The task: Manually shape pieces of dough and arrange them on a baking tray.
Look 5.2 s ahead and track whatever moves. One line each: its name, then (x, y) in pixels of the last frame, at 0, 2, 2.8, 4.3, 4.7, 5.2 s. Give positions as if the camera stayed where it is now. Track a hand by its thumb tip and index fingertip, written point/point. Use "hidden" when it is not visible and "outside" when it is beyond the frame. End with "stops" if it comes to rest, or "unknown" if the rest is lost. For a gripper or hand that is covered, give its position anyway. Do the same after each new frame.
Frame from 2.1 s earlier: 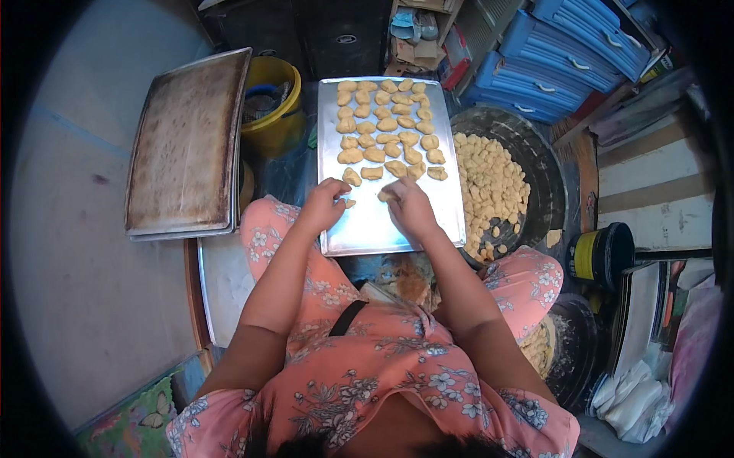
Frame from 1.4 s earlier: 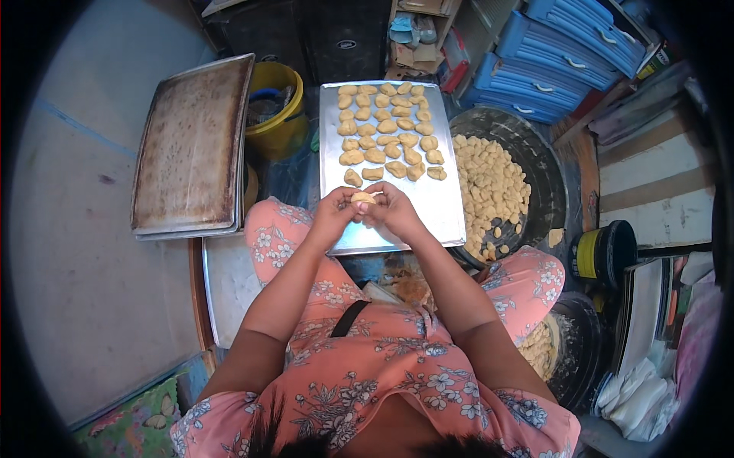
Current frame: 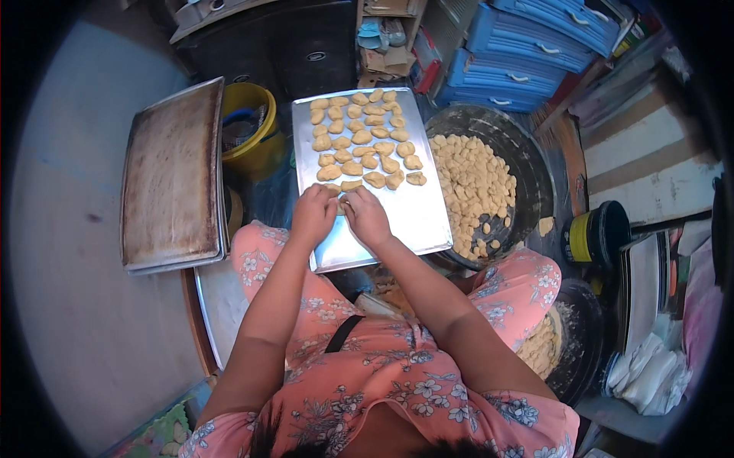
handful of dough pieces: hidden (359, 224) (333, 228) (322, 224) (350, 238) (351, 237)
left hand: (336, 200)/(335, 191) (340, 205)/(366, 198) (311, 211)/(330, 202) (299, 207)/(319, 197) (333, 211)/(356, 208) (335, 215)/(356, 213)
right hand: (345, 204)/(345, 196) (362, 240)/(361, 214) (390, 185)/(397, 169) (377, 222)/(371, 220) (357, 213)/(355, 197) (400, 201)/(399, 193)

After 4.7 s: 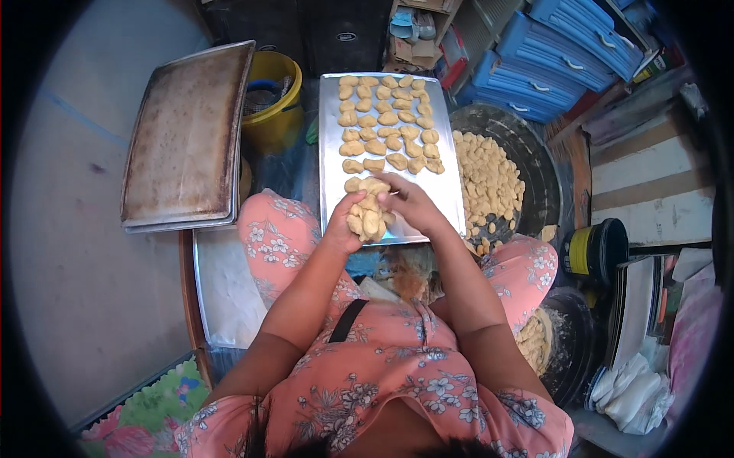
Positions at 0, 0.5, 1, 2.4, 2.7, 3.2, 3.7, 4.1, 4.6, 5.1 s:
handful of dough pieces: (368, 215) (369, 215) (377, 226) (339, 220) (343, 225) (352, 223) (358, 227) (358, 227) (367, 227) (380, 236)
left hand: (356, 186)/(378, 187) (356, 191)/(377, 192) (371, 194)/(383, 200) (320, 203)/(333, 200) (332, 204)/(344, 202) (340, 208)/(351, 203) (346, 208)/(360, 201) (347, 208)/(365, 199) (367, 210)/(381, 202) (377, 219)/(397, 207)
right hand: (380, 191)/(379, 176) (419, 187)/(419, 179) (431, 180)/(434, 168) (363, 210)/(365, 204) (356, 218)/(350, 208) (385, 202)/(379, 192) (400, 198)/(403, 190) (384, 229)/(384, 205) (415, 202)/(414, 197) (402, 230)/(395, 213)

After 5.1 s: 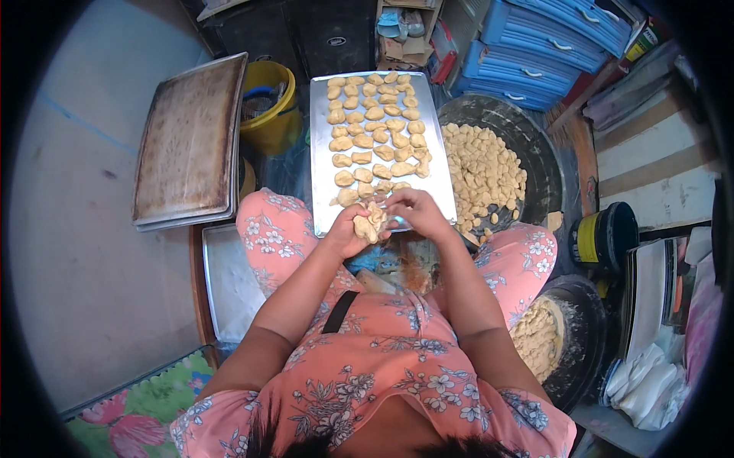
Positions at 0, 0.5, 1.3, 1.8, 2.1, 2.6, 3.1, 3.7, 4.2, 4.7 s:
handful of dough pieces: (369, 223) (385, 218) (470, 141) (454, 143) (488, 163) (504, 188) (492, 185) (488, 183) (446, 163) (378, 203)
left hand: (365, 207)/(385, 195) (384, 203)/(401, 197) (477, 125)/(476, 122) (465, 130)/(461, 126) (491, 154)/(487, 145) (508, 176)/(496, 154) (418, 166)/(419, 156) (420, 132)/(404, 114) (427, 147)/(426, 147) (348, 214)/(343, 203)
right hand: (389, 216)/(382, 200) (402, 214)/(393, 199) (467, 168)/(472, 160) (424, 185)/(422, 178) (504, 168)/(492, 158) (509, 173)/(498, 167) (506, 171)/(501, 169) (501, 170)/(498, 169) (435, 162)/(444, 146) (372, 208)/(374, 190)

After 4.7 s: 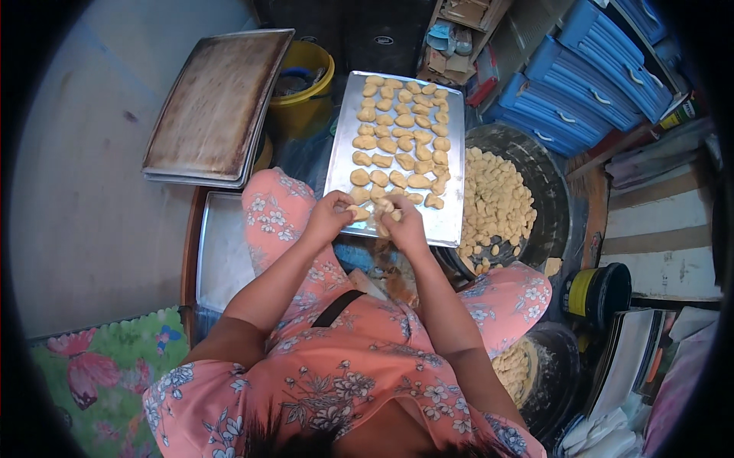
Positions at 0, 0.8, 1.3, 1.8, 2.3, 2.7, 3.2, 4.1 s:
handful of dough pieces: (387, 210) (421, 218) (349, 209) (298, 191) (327, 202) (342, 222) (356, 212) (362, 222)
left hand: (355, 213)/(353, 201) (364, 229)/(370, 215) (338, 198)/(352, 193) (289, 171)/(300, 172) (321, 183)/(329, 185) (339, 204)/(343, 204) (346, 204)/(352, 193) (370, 221)/(373, 208)
right hand: (380, 213)/(386, 196) (407, 216)/(414, 205) (356, 218)/(357, 200) (316, 249)/(318, 215) (463, 229)/(492, 224) (369, 218)/(366, 210) (371, 217)/(373, 199) (404, 208)/(403, 205)

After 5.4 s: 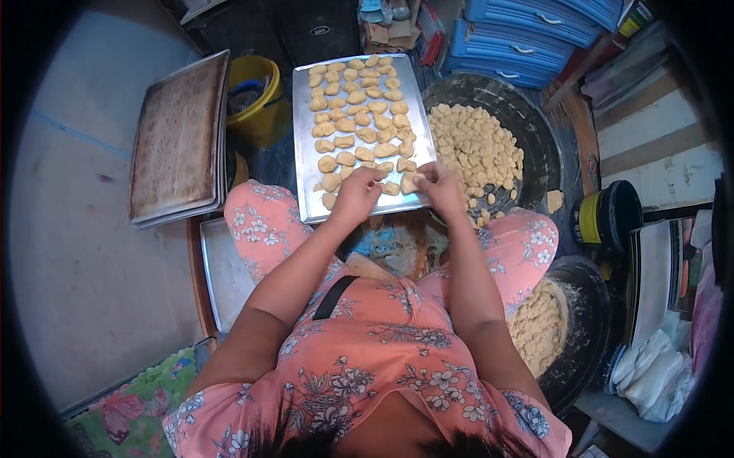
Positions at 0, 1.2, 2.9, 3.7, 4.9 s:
empty silver baking tray: (229, 273) (229, 273) (229, 273) (261, 266) (214, 314)
oval dough piece: (390, 188) hidden hidden hidden (367, 190)
left hand: (379, 185)/(383, 172) (365, 182)/(346, 155) (312, 189)/(292, 162) (285, 317)/(293, 320) (218, 357)/(219, 345)
right hand: (415, 177)/(417, 169) (377, 193)/(379, 170) (362, 162)/(372, 135) (244, 289)/(237, 283) (224, 282)/(221, 250)

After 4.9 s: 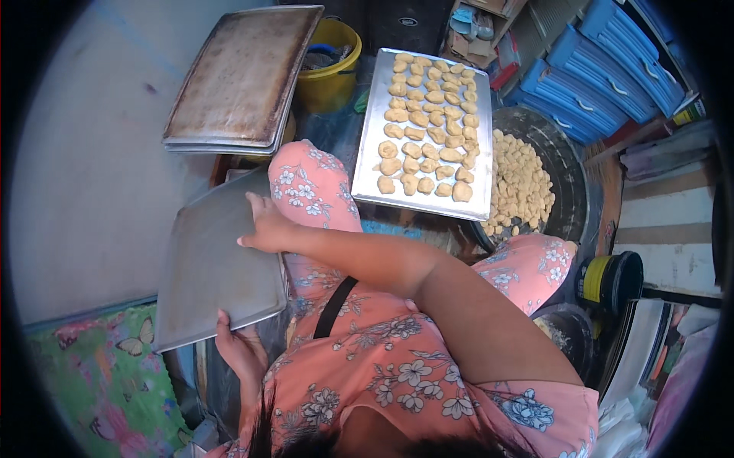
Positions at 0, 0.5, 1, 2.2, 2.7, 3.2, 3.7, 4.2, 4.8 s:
empty silver baking tray: (224, 263) (229, 328) (239, 170) (422, 132) (425, 131) (423, 131) (423, 132) (424, 136) (422, 116)
left hand: (219, 311)/(220, 297) (226, 428)/(238, 377) (142, 301)/(140, 269) (358, 150)/(347, 147) (364, 162)/(354, 151) (355, 104)/(346, 93) (322, 71)/(314, 71) (402, 102)/(393, 78) (510, 158)/(501, 151)
right hand: (246, 232)/(252, 199) (249, 275)/(235, 269) (346, 163)/(312, 118) (492, 107)/(520, 87) (410, 124)/(433, 103) (409, 120)/(431, 100) (408, 121)/(429, 101) (409, 126)/(428, 104) (520, 210)/(510, 224)

